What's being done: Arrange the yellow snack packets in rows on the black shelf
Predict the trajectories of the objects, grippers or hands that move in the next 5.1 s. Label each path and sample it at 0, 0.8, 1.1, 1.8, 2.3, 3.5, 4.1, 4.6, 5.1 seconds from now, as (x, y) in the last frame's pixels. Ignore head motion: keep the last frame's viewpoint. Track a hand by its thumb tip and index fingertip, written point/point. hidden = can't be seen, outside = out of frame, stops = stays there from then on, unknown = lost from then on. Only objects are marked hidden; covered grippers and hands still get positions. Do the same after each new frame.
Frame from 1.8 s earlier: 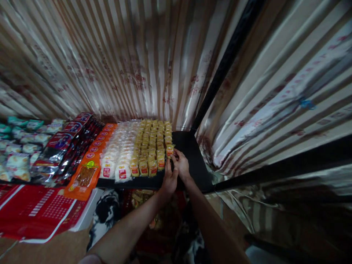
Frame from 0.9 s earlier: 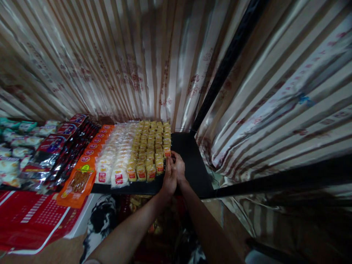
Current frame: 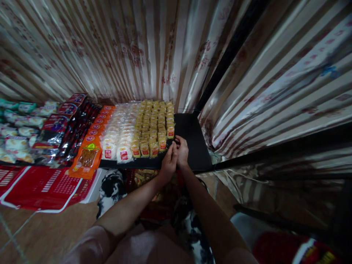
yellow snack packet: hidden hidden hidden hidden (162, 187) (179, 158) (174, 139) (171, 136) (170, 134)
left hand: (176, 152)/(175, 143) (169, 174)/(172, 171) (170, 173)/(172, 171) (161, 180)/(163, 176) (157, 186)/(162, 181) (174, 171)/(172, 162) (180, 150)/(176, 144) (176, 148)/(172, 141) (175, 147)/(173, 140)

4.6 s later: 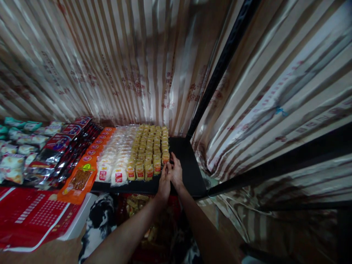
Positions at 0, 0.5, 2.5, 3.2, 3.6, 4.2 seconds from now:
yellow snack packet: hidden hidden (156, 215) (161, 208) (161, 201) (168, 191)
left hand: (170, 170)/(167, 164) (169, 169)/(167, 163) (149, 221)/(153, 213) (157, 226)/(161, 210) (156, 211)/(160, 206) (164, 199)/(167, 196)
right hand: (169, 163)/(171, 153) (168, 162)/(167, 155) (160, 213)/(158, 211) (169, 202)/(167, 204) (171, 199)/(167, 201) (171, 199)/(170, 194)

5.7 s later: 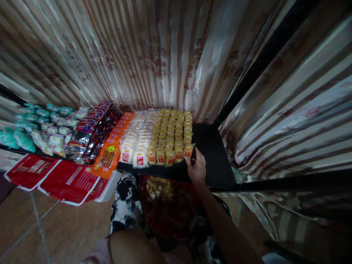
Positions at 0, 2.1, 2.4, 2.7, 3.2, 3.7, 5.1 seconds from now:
yellow snack packet: hidden hidden hidden hidden hidden (176, 197) (189, 158)
right hand: (186, 156)/(194, 147) (166, 194)/(164, 193) unknown

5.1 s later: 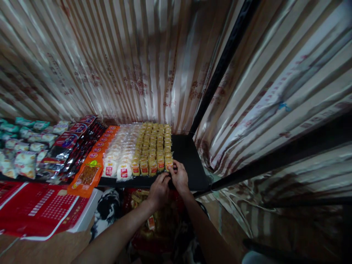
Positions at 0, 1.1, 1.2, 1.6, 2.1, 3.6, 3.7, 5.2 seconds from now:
left hand: (166, 185)/(172, 178) (168, 184)/(169, 171) stops
right hand: (171, 166)/(171, 161) (177, 159)/(172, 156) (177, 159)/(173, 155) (179, 153)/(171, 151) (180, 150)/(173, 149) (178, 143)/(174, 141) (179, 141)/(174, 140) (179, 134)/(174, 133)

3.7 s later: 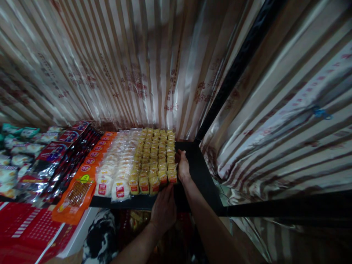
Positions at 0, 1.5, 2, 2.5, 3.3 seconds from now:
right hand: (184, 151)/(178, 149) (184, 142)/(177, 140) unknown

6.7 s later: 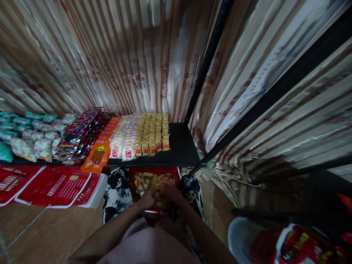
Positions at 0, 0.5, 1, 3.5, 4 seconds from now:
yellow snack packet: hidden (167, 176) (174, 169) hidden (172, 121)
left hand: (158, 198)/(162, 194) (165, 170)/(166, 169) (173, 167)/(174, 163) unknown
right hand: (161, 186)/(157, 187) (169, 174)/(166, 173) (178, 165)/(173, 168) unknown

